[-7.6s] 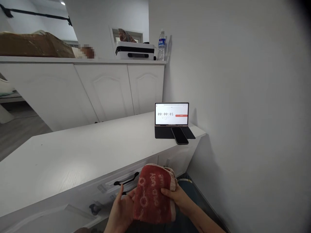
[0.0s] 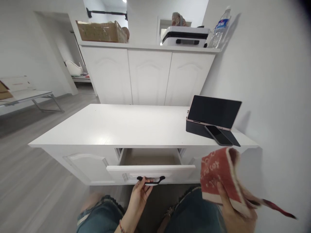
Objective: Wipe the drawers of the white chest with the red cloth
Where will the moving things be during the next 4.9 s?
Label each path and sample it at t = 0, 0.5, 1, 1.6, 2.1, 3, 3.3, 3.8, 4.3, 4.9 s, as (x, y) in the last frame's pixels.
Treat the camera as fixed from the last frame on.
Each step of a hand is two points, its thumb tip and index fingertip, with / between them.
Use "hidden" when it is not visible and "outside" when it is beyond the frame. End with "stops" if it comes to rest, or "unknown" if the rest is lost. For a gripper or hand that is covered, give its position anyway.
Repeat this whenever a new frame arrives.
red cloth: (221, 178) (156, 163) (140, 183) (141, 154) (152, 183) (158, 154) (161, 160) (163, 189) (170, 192) (183, 166)
white drawer with black handle: (151, 170) (151, 195) (151, 198) (150, 197) (151, 197) (151, 196) (152, 196) (152, 196) (153, 194) (152, 182)
left hand: (146, 178)/(145, 179) (146, 216)/(143, 223) (146, 217)/(144, 221) (145, 217)/(143, 221) (145, 219)/(143, 221) (145, 218)/(142, 221) (145, 217)/(143, 222) (145, 217)/(143, 222) (145, 216)/(143, 220) (145, 194)/(144, 195)
right hand: (213, 195)/(205, 184) (168, 170)/(158, 162) (150, 206)/(137, 191) (147, 157)/(141, 153) (158, 194)/(153, 190) (164, 156)/(157, 151) (166, 168)/(158, 160) (174, 201)/(162, 191) (174, 194)/(167, 194) (194, 172)/(184, 161)

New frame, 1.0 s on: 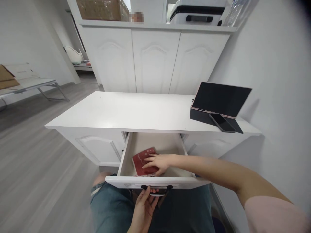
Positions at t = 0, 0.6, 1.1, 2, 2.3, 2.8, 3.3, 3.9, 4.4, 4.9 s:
red cloth: (145, 162) (145, 139) (155, 163) (161, 139) (164, 144) (165, 167) (172, 169) (186, 147) (201, 152) (182, 142)
white drawer with black handle: (155, 172) (155, 171) (155, 172) (155, 171) (156, 171) (156, 172) (157, 170) (156, 161) (155, 145) (155, 140)
left hand: (151, 187)/(149, 190) (150, 187)/(149, 190) (150, 188)/(148, 190) (150, 188)/(148, 190) (150, 187)/(148, 190) (150, 187)/(148, 191) (150, 186)/(148, 189) (150, 170)/(148, 171) (150, 147)/(150, 148) (149, 141)/(150, 143)
right hand: (154, 179)/(143, 168) (151, 141)/(145, 138) (161, 171)/(156, 169) (167, 141)/(161, 137) (169, 151)/(162, 145) (175, 177)/(165, 170) (175, 171)/(169, 171) (196, 152)/(186, 142) (200, 160)/(205, 154) (178, 151)/(183, 143)

